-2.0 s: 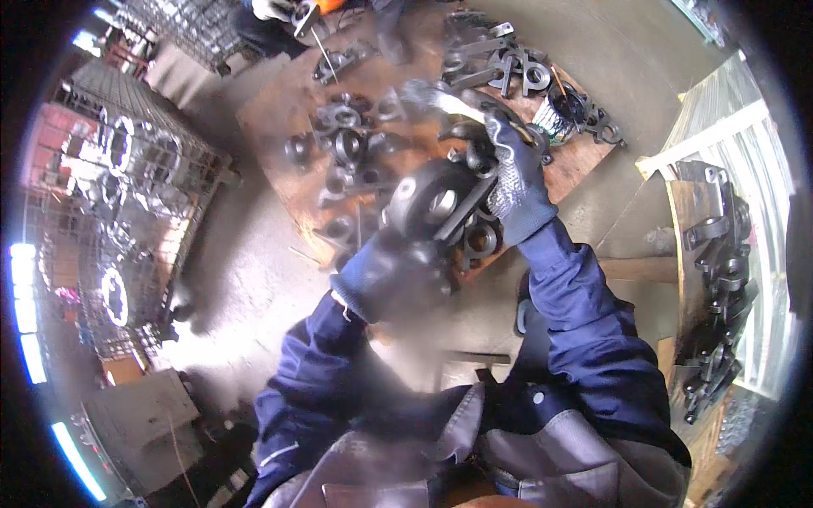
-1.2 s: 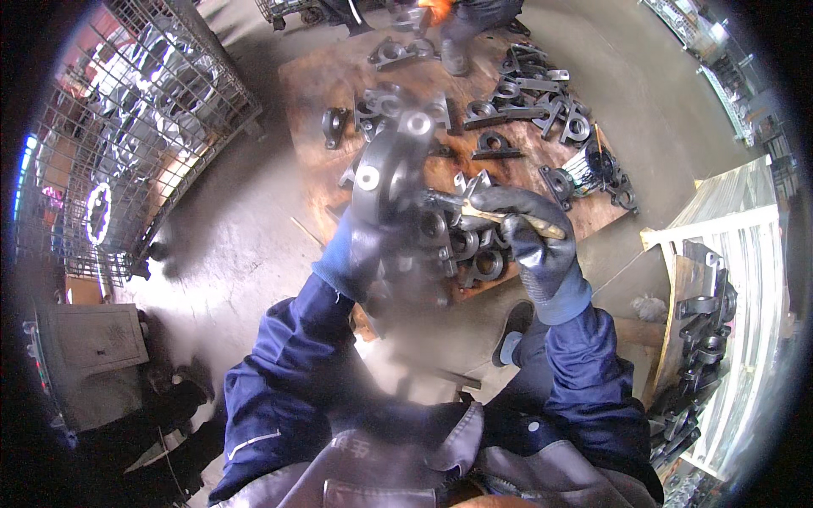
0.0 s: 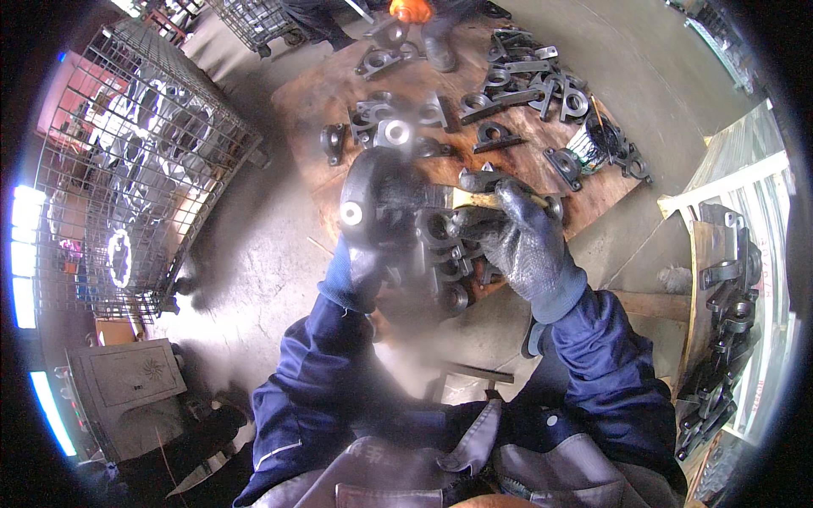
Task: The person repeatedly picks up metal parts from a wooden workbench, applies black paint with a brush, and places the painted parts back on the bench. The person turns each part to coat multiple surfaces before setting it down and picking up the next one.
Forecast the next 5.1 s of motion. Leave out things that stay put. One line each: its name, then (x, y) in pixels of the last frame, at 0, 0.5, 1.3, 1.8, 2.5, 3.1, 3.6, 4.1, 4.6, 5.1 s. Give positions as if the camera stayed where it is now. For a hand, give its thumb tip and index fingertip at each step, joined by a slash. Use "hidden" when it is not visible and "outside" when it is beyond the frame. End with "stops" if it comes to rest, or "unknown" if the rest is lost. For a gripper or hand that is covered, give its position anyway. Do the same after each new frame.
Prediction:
wooden-handled paintbrush: (464, 198) (453, 201) (451, 197) (448, 198) (440, 202) (447, 208) (436, 209) (438, 204) (445, 196) (454, 221)
dark metal bearing housing: (379, 197) (376, 197) (366, 191) (365, 189) (359, 191) (360, 193) (362, 192) (361, 195) (372, 193) (377, 202)
left hand: (408, 232)/(403, 209) (404, 236)/(402, 214) (398, 220)/(394, 208) (399, 232)/(401, 216) (392, 228)/(393, 214) (395, 221)/(394, 223) (397, 226)/(395, 208) (394, 221)/(387, 200) (405, 218)/(400, 202) (405, 240)/(393, 192)
right hand: (499, 192)/(465, 184) (494, 192)/(456, 188) (489, 197)/(443, 195) (494, 200)/(449, 181) (479, 201)/(442, 193) (474, 205)/(450, 198) (479, 201)/(443, 193) (478, 207)/(438, 200) (494, 195)/(449, 183) (484, 205)/(452, 201)

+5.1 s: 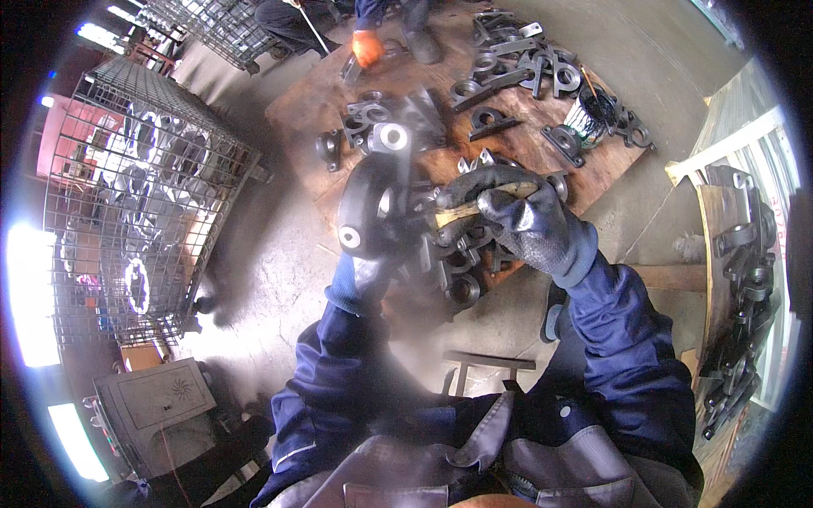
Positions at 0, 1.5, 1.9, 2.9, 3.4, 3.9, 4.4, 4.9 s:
wooden-handled paintbrush: (455, 215) (479, 133) (523, 116) (458, 257) (489, 279) (488, 284) (493, 215) (557, 149)
dark metal bearing housing: (379, 203) (489, 217) (461, 191) (457, 247) (467, 260) (468, 265) (467, 260) (488, 258)
left hand: (411, 238)/(394, 190) (464, 246)/(447, 219) (453, 248)/(429, 212) (461, 284)/(462, 282) (457, 290)/(454, 289) (453, 296)/(447, 291) (455, 298)/(460, 297) (473, 297)/(480, 309)
right hand: (483, 194)/(450, 194) (520, 143)/(499, 130) (567, 127)/(526, 106) (473, 256)/(464, 248) (492, 312)/(462, 279) (490, 306)/(464, 279) (515, 217)/(503, 205) (591, 146)/(564, 141)

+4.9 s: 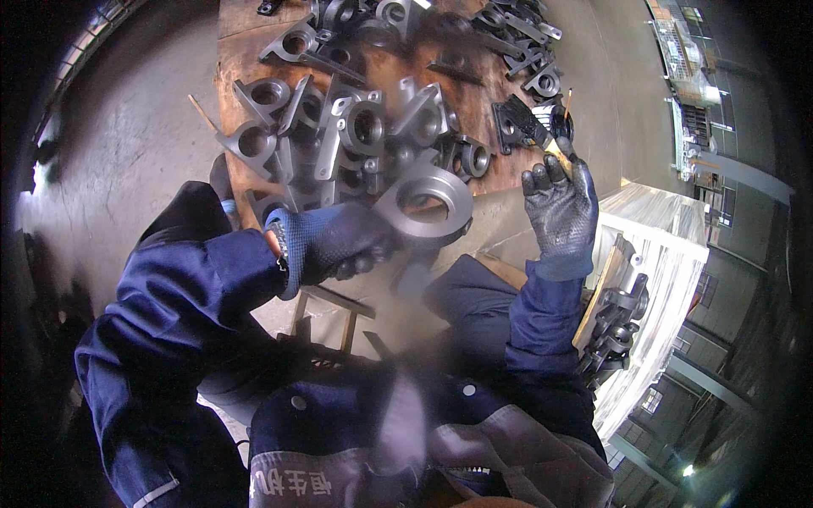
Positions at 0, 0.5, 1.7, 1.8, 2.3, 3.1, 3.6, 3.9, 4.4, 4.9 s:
wooden-handled paintbrush: (549, 146) (551, 150) (584, 164) (579, 162) (572, 155) (574, 112) (526, 124) (506, 142) (487, 147) (486, 108)
dark metal bearing housing: (423, 203) (409, 192) hidden hidden hidden hidden hidden hidden hidden hidden
dark metal bearing housing: (455, 66) (455, 66) (454, 64) (450, 64) (462, 86) (486, 174) (339, 18) (335, 19) (332, 32) (329, 29)
left hand: (387, 240)/(389, 258) (378, 231)/(380, 232) (426, 80)/(418, 61) (425, 78)/(416, 62) (436, 90)/(437, 86) (444, 250)/(459, 225) (372, 89)/(374, 65) (367, 75)/(365, 66) (349, 91)/(358, 72) (359, 86)/(347, 30)
right hand: (582, 169)/(561, 147) (584, 172)/(564, 153) (606, 190)/(588, 172) (603, 187)/(585, 170) (593, 172)/(573, 157) (597, 137)/(588, 104) (574, 158)/(545, 114) (553, 199)/(505, 123) (525, 169)/(481, 122) (535, 129)/(502, 92)

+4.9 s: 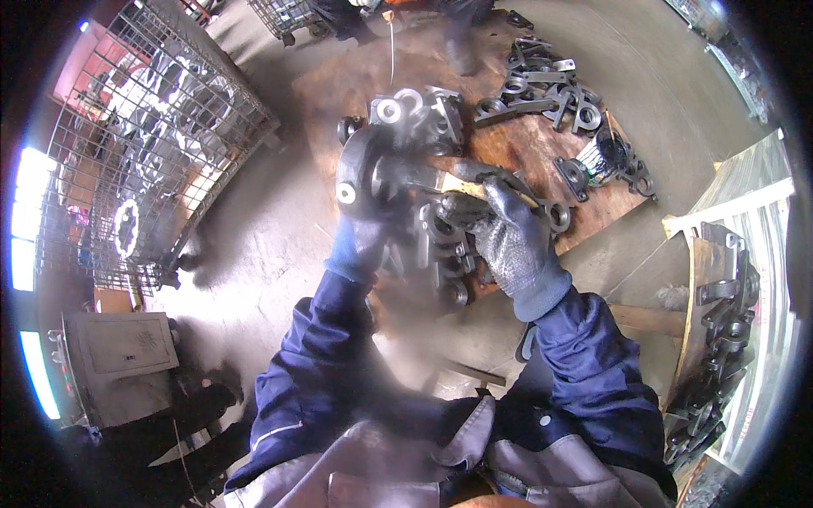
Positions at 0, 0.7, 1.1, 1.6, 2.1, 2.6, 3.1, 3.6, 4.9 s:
wooden-handled paintbrush: (455, 185) (453, 182) (450, 195) (448, 185) (449, 189) (457, 199) (457, 182) (452, 186) (535, 139)
dark metal bearing housing: (371, 173) (373, 173) (368, 168) (373, 169) (375, 171) (371, 173) (373, 173) (374, 172) (410, 175)
left hand: (404, 199)/(387, 166) (404, 206)/(398, 177) (402, 203)/(399, 193) (403, 210)/(402, 193) (406, 216)/(407, 195) (395, 202)/(400, 191) (402, 217)/(403, 190) (397, 190)/(387, 167) (417, 202)/(393, 171)
right hand: (491, 181)/(464, 170) (493, 184)/(457, 169) (487, 192)/(456, 176) (489, 190)/(461, 171) (481, 189)/(458, 175) (476, 202)/(457, 188) (491, 181)/(459, 167) (493, 186)/(452, 169) (568, 153)/(542, 133)

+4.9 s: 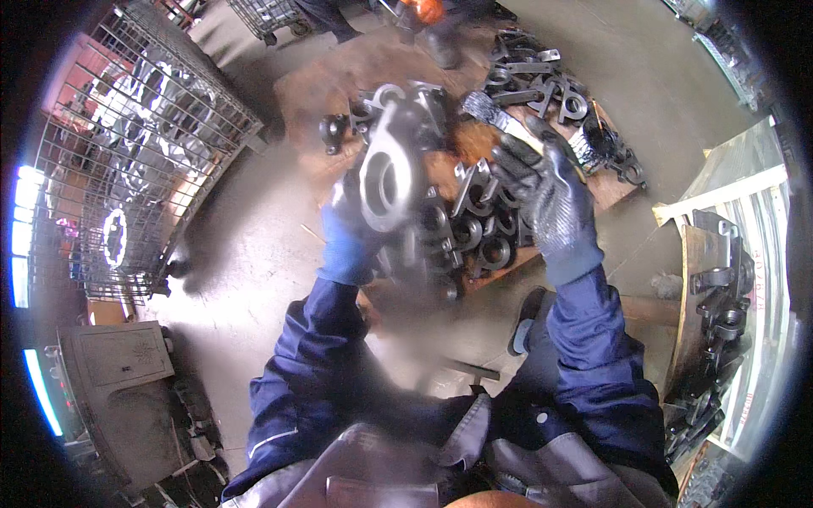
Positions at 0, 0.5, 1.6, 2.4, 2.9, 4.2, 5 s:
wooden-handled paintbrush: (518, 130) (509, 139) (472, 209) (478, 230) (469, 239) (542, 164) (559, 157)
dark metal bearing housing: (391, 171) (478, 204) (374, 163) (415, 197) (398, 200) (414, 209) (452, 222)
left hand: (399, 199)/(374, 168) (453, 237)/(443, 198) (416, 218)/(401, 184) (419, 241)/(410, 214) (418, 233)/(419, 220) (439, 279)/(448, 261) (464, 287)/(479, 274)
right hand: (554, 143)/(526, 124) (535, 150)/(514, 134) (479, 233)/(461, 195) (463, 231)/(452, 212) (450, 250)/(441, 221) (571, 174)/(556, 156) (571, 163)/(565, 146)

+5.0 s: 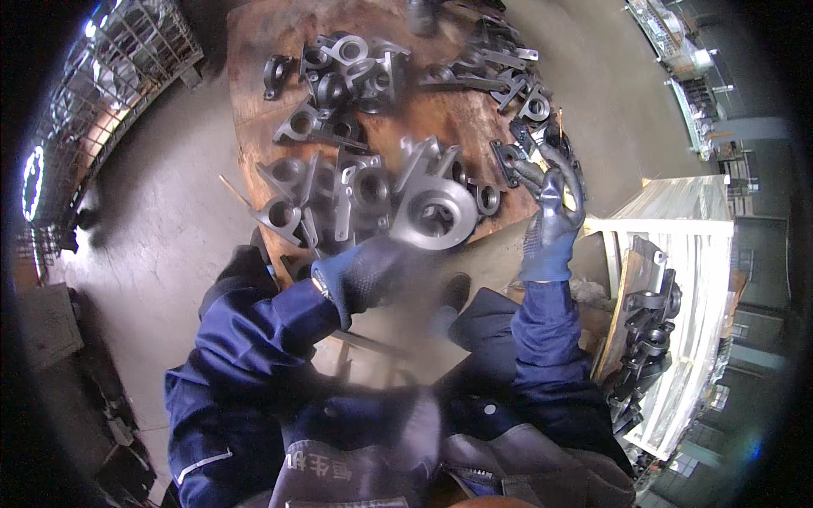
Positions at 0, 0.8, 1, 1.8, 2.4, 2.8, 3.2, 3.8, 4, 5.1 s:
wooden-handled paintbrush: (541, 163) (567, 171) (559, 165) (521, 149) (493, 119) (502, 123) (474, 116) (444, 199) (431, 195) (416, 178)
dark metal bearing housing: (432, 212) (434, 134) (429, 132) (412, 135) stops
dark metal bearing housing: (340, 132) (340, 132) (340, 132) (347, 133) (447, 128) (464, 174) (413, 204) (315, 132) (317, 139) (317, 142)
left hand: (411, 277)/(428, 265) (431, 147)/(429, 137) (421, 149)/(418, 139) (334, 137)/(322, 133) (390, 165)/(405, 131) (428, 238)/(433, 191) (430, 239)/(447, 192) (346, 189)/(348, 156) (346, 197)/(347, 161) (341, 180)/(343, 156)
right hand: (554, 173)/(548, 153) (569, 182)/(572, 161) (563, 178)/(563, 157) (525, 160)/(524, 142) (517, 143)/(487, 122) (530, 149)/(504, 126) (505, 138)/(486, 111) (492, 245)/(446, 194) (467, 226)/(423, 192) (470, 179)/(423, 165)

